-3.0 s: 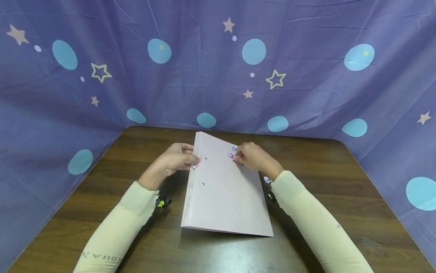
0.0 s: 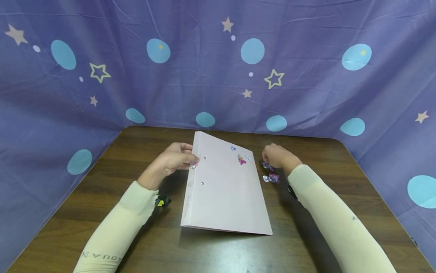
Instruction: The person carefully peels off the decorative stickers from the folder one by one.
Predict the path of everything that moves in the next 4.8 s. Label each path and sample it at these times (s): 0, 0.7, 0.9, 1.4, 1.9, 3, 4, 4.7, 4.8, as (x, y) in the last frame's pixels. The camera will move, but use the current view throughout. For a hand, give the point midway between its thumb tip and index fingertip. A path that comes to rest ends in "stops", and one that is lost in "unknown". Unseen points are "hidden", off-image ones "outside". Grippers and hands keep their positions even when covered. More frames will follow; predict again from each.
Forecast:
magenta cartoon sticker: (242, 160) (242, 160) (242, 160) (240, 158) hidden hidden (268, 167) stops
right hand: (264, 161) (250, 159) (244, 159) (235, 163) (237, 160) (259, 157) (247, 153) (229, 149) (228, 149)

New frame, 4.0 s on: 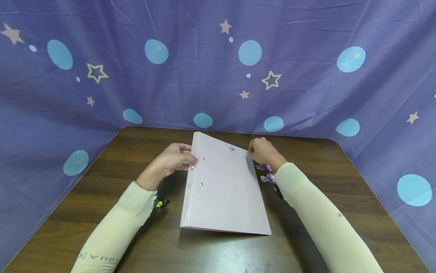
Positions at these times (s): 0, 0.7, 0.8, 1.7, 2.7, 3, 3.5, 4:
small blue cartoon sticker: (232, 149) (232, 149) (231, 150) hidden (238, 143) (243, 147) (251, 154) (259, 161)
right hand: (245, 153) (227, 149) (226, 150) (225, 150) (236, 144) (249, 146) (259, 156) (262, 159)

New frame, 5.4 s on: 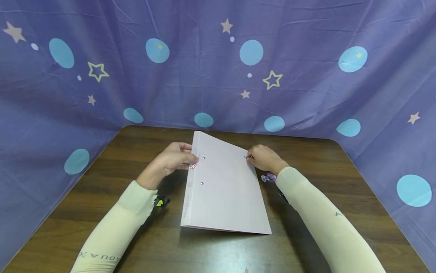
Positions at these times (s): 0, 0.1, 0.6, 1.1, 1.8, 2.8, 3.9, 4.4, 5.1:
pale blue and white sticker: (246, 158) (246, 158) hidden hidden hidden hidden (249, 154) (260, 153) (259, 157)
right hand: (242, 159) (242, 159) (241, 160) (241, 158) (243, 159) (241, 159) (247, 157) (259, 155) (265, 163)

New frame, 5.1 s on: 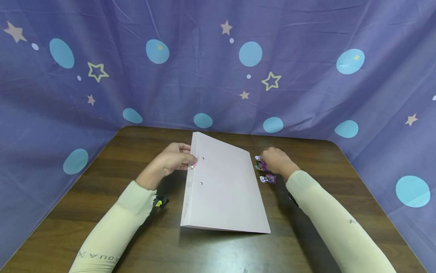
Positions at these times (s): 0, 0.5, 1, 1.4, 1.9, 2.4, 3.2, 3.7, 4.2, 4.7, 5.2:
pale pink folder: (223, 187) (223, 187) (223, 186) (224, 185) (227, 178) (228, 173) stops
white and pink cartoon sticker: (193, 166) (193, 166) (193, 166) (193, 166) (193, 166) (193, 166) (193, 166) (193, 166) (226, 132) stops
left hand: (190, 155) (190, 155) (190, 153) (190, 149) (198, 139) (207, 141) (214, 158) (214, 160) (219, 163) unknown
right hand: (264, 163) (259, 160) (234, 158) (225, 164) (226, 161) (225, 155) (225, 151) (226, 134) (223, 132) (225, 131) (225, 129)

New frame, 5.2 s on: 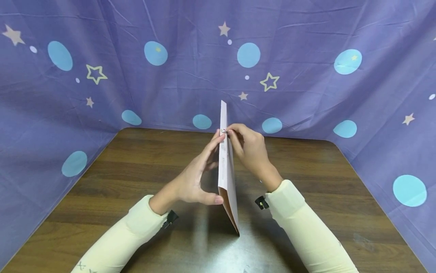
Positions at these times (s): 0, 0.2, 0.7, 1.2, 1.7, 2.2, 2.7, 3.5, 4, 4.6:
pale pink folder: (228, 171) (229, 171) (230, 171) (234, 170) (236, 170) (238, 168) (244, 165) (240, 157) (234, 157) (219, 163)
white and pink cartoon sticker: (224, 131) (226, 129) (236, 129) (242, 156) (246, 177) stops
right hand: (223, 130) (225, 129) (234, 130) (246, 145) (228, 141) (220, 138) (228, 138) (249, 132) (255, 138) (249, 155)

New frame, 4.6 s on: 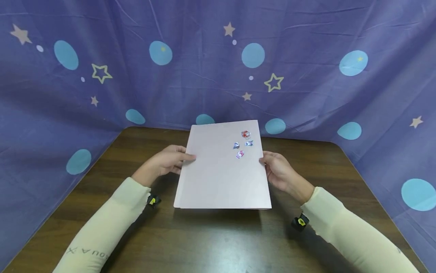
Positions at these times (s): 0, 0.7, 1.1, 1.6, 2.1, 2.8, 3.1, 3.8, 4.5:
pale pink folder: (223, 163) (210, 172) (206, 174) stops
dark purple cartoon sticker: (236, 146) (236, 146) (236, 146) (236, 146) (236, 146) (222, 159) (222, 159) (221, 160) (225, 157)
left hand: (190, 157) (184, 153) (181, 154) stops
right hand: (253, 156) (241, 174) (241, 174) (236, 170) (230, 163) (220, 164) (220, 161) (220, 162) (224, 157)

